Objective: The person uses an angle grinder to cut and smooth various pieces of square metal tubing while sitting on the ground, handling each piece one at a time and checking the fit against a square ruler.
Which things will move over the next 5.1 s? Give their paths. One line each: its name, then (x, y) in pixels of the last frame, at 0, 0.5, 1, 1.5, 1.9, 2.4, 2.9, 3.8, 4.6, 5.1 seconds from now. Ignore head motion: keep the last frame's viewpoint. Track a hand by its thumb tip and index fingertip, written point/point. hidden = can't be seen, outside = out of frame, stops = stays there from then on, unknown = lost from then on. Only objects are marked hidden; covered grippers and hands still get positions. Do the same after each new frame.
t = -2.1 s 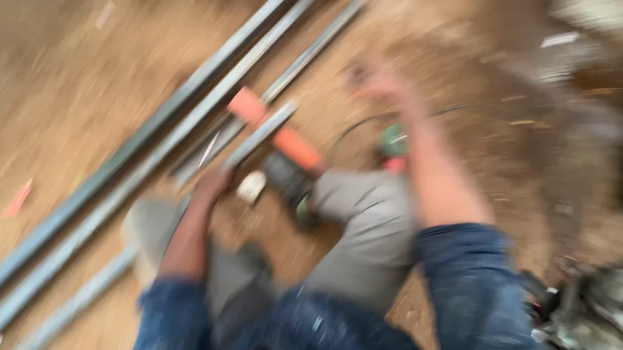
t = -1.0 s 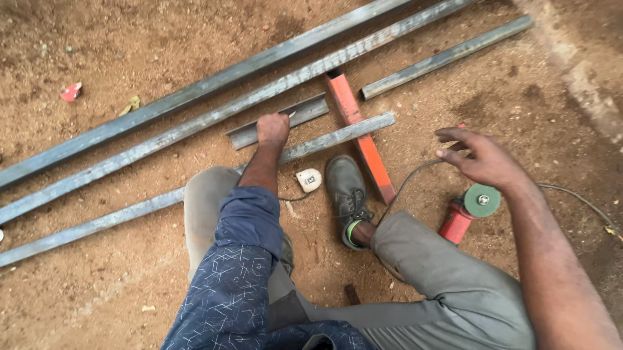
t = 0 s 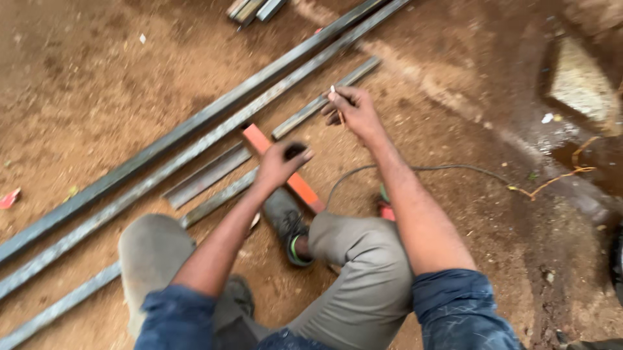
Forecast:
long grey square steel tube: (191, 219) (206, 215) (197, 220) (196, 219) (202, 216) (194, 234) (186, 188) (186, 188) (229, 184) (230, 192)
white chalk stick: (337, 103) (515, 77) outside hidden hidden hidden (330, 173) (356, 152) (333, 172) (333, 167)
steel try square: hidden hidden hidden hidden hidden (432, 120) (333, 171) (335, 192) (301, 163) (299, 166)
left hand: (311, 155)/(305, 150) (260, 195)/(255, 190) (259, 208)/(254, 198) (259, 205)/(254, 194) (263, 201)/(253, 186) (264, 202)/(253, 196) (283, 182)/(298, 183) (328, 235)/(329, 224) (309, 205)/(310, 193) (313, 207)/(312, 199)
right hand: (331, 96)/(325, 95) (499, 61)/(489, 60) outside outside (436, 48)/(438, 52) (394, 100)/(399, 103) (336, 183)/(313, 188) (365, 168)/(362, 157) (331, 188)/(335, 176) (345, 188)/(341, 178)

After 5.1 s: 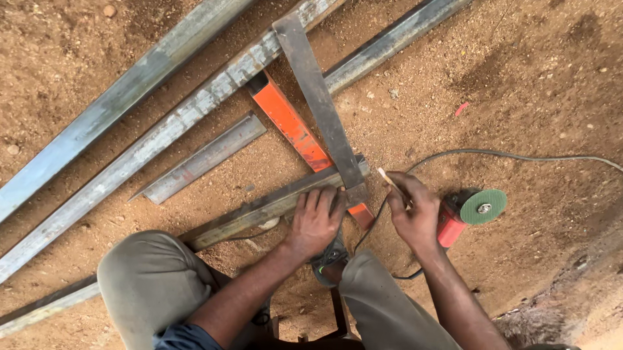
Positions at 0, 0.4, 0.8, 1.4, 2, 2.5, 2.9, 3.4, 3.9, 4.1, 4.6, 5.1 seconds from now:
long grey square steel tube: (204, 236) (203, 238) (201, 240) (203, 244) (190, 257) (180, 264) (183, 272) (201, 291) (204, 279) (206, 283) (195, 289) (192, 288)
white chalk stick: (387, 179) (367, 172) (361, 168) hidden hidden (355, 221) (356, 213) (355, 189) (355, 163) (372, 162) (345, 158) (385, 156)
steel try square: (321, 115) (319, 113) (318, 114) (317, 116) (314, 130) (270, 170) (285, 153) (310, 128) (301, 111) stops
left hand: (336, 205)/(337, 192) (333, 205)/(336, 191) (337, 201)/(335, 191) (338, 205)/(335, 190) (348, 225)/(337, 205) (268, 208)/(258, 174) (274, 207)/(259, 179) (323, 214)/(317, 183) (310, 200)/(308, 174) (309, 205)/(311, 177) stops
right hand: (393, 191)/(391, 174) (376, 184)/(373, 172) (368, 178)/(365, 170) (380, 193)/(376, 194) (357, 210)/(355, 206) (336, 223)/(331, 217) (339, 212)/(334, 209) (337, 183)/(329, 176) (364, 173)/(355, 165) (376, 176)/(379, 154) (351, 171)/(347, 153) (353, 168)/(344, 162)

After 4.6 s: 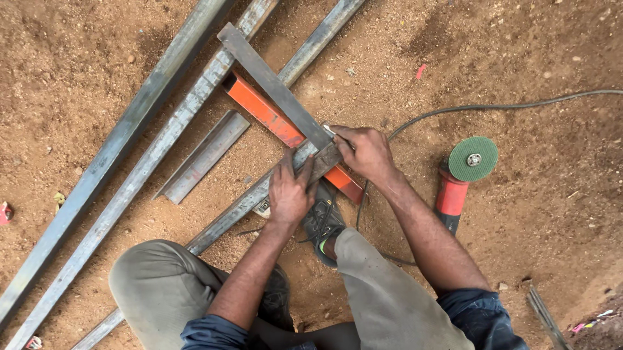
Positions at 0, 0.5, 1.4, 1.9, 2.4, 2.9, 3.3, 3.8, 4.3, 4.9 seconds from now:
long grey square steel tube: (206, 237) (205, 237) (207, 232) (190, 230) (192, 227) (195, 231) (186, 228) (180, 237) (217, 250) (238, 243)
white chalk stick: (330, 130) (371, 125) (444, 116) (447, 71) (333, 154) hidden hidden hidden hidden hidden
steel try square: (282, 96) (285, 95) (436, 69) (430, 46) (453, 37) stops
red angle grinder with green disc: (453, 193) (453, 193) (453, 193) (453, 193) (453, 193) (453, 193) (453, 193) (453, 193) (469, 193) (478, 171)
left hand: (313, 184)/(310, 156) (313, 183)/(311, 157) (290, 183)/(272, 159) (271, 167)/(264, 152) (284, 167)/(269, 142) (282, 166)/(270, 141) (283, 162)/(269, 138) (252, 203)/(234, 188) (329, 196)/(304, 151) (425, 250)/(417, 172)
right hand: (338, 141)/(331, 126) (345, 142)/(337, 139) (429, 108)/(438, 98) (439, 90)/(457, 62) (335, 153)/(345, 121) (314, 243)/(307, 228) (313, 260)/(311, 240) (490, 196)/(507, 193) (442, 207)/(449, 195) (440, 193)/(457, 155)

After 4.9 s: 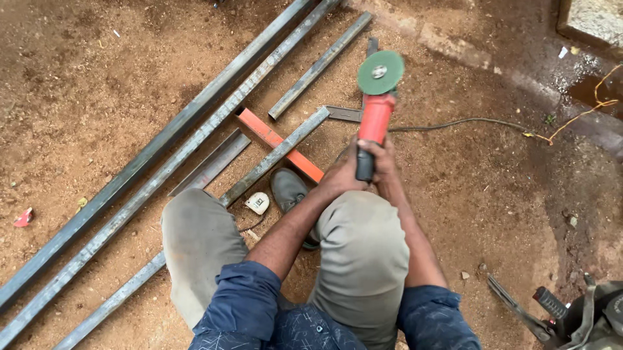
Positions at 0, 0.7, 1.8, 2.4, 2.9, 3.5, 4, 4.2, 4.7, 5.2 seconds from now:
long grey square steel tube: (232, 195) (208, 207) (211, 201) (215, 206) (218, 207) (225, 213) (228, 219) stops
red angle grinder with green disc: (376, 119) (356, 151) (353, 148) (354, 144) (369, 141) (357, 137) (334, 133) stops
left hand: (365, 189)/(350, 137) (270, 174)/(263, 160) (262, 151)/(263, 170) (266, 159)/(268, 170) (275, 173)/(255, 166) (265, 180)/(248, 176) (265, 185)/(257, 170) stops
right hand: (364, 144)/(370, 129) (349, 179)/(367, 143) (346, 174)/(365, 137) (347, 170)/(365, 134) (361, 166)/(381, 129) (348, 164)/(366, 126) (337, 162)/(344, 119) (335, 162)/(341, 120) stops

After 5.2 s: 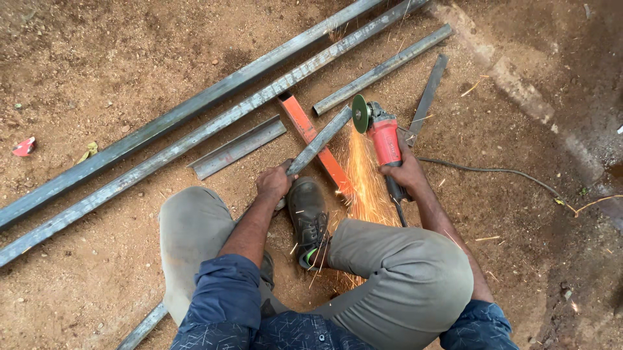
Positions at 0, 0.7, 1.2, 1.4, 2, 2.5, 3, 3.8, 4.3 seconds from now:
long grey square steel tube: (255, 209) (254, 209) (255, 207) (255, 208) (255, 207) (256, 207) (256, 207) (245, 216) (241, 215)
left hand: (298, 177)/(291, 159) (299, 176)/(292, 159) (298, 177)/(292, 159) (298, 177)/(291, 160) (298, 176)/(291, 159) (297, 175)/(291, 158) (296, 174)/(290, 158) (274, 190)/(276, 169) (276, 197)/(275, 167)
right hand: (379, 173)/(400, 130) (378, 171)/(399, 132) (378, 176)/(397, 136) (379, 176)/(397, 136) (378, 174)/(396, 137) (379, 175)/(389, 153) (378, 175)/(393, 140) (383, 182)/(398, 144) (376, 175)/(395, 138)

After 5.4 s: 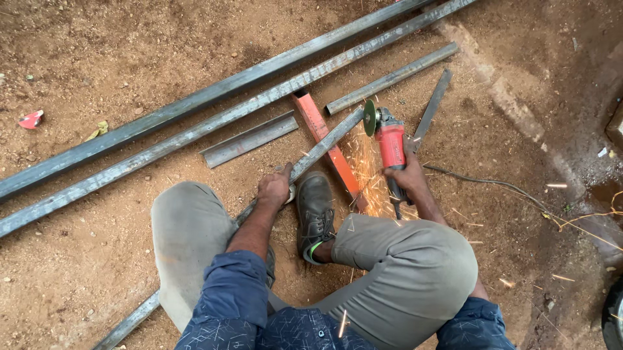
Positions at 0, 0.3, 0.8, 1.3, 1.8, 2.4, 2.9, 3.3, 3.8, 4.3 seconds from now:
long grey square steel tube: (245, 215) (246, 216) (247, 197) (266, 184) (253, 193) stops
red angle grinder with green disc: (391, 146) (391, 147) (403, 157) (387, 166) (375, 162) (374, 161) (375, 160) (376, 161) (376, 157) (379, 155)
left hand: (284, 180)/(288, 164) (283, 182)/(291, 163) (294, 179)/(287, 162) (306, 168)/(296, 153) (298, 169)/(291, 152) stops
right hand: (382, 173)/(404, 143) (383, 174)/(405, 142) (393, 178)/(403, 168) (379, 178)/(393, 165) (367, 173)/(383, 163) (367, 173)/(382, 163) (367, 171)/(379, 162) (369, 173)/(380, 162) (370, 168)/(381, 154) (373, 167)/(383, 154)

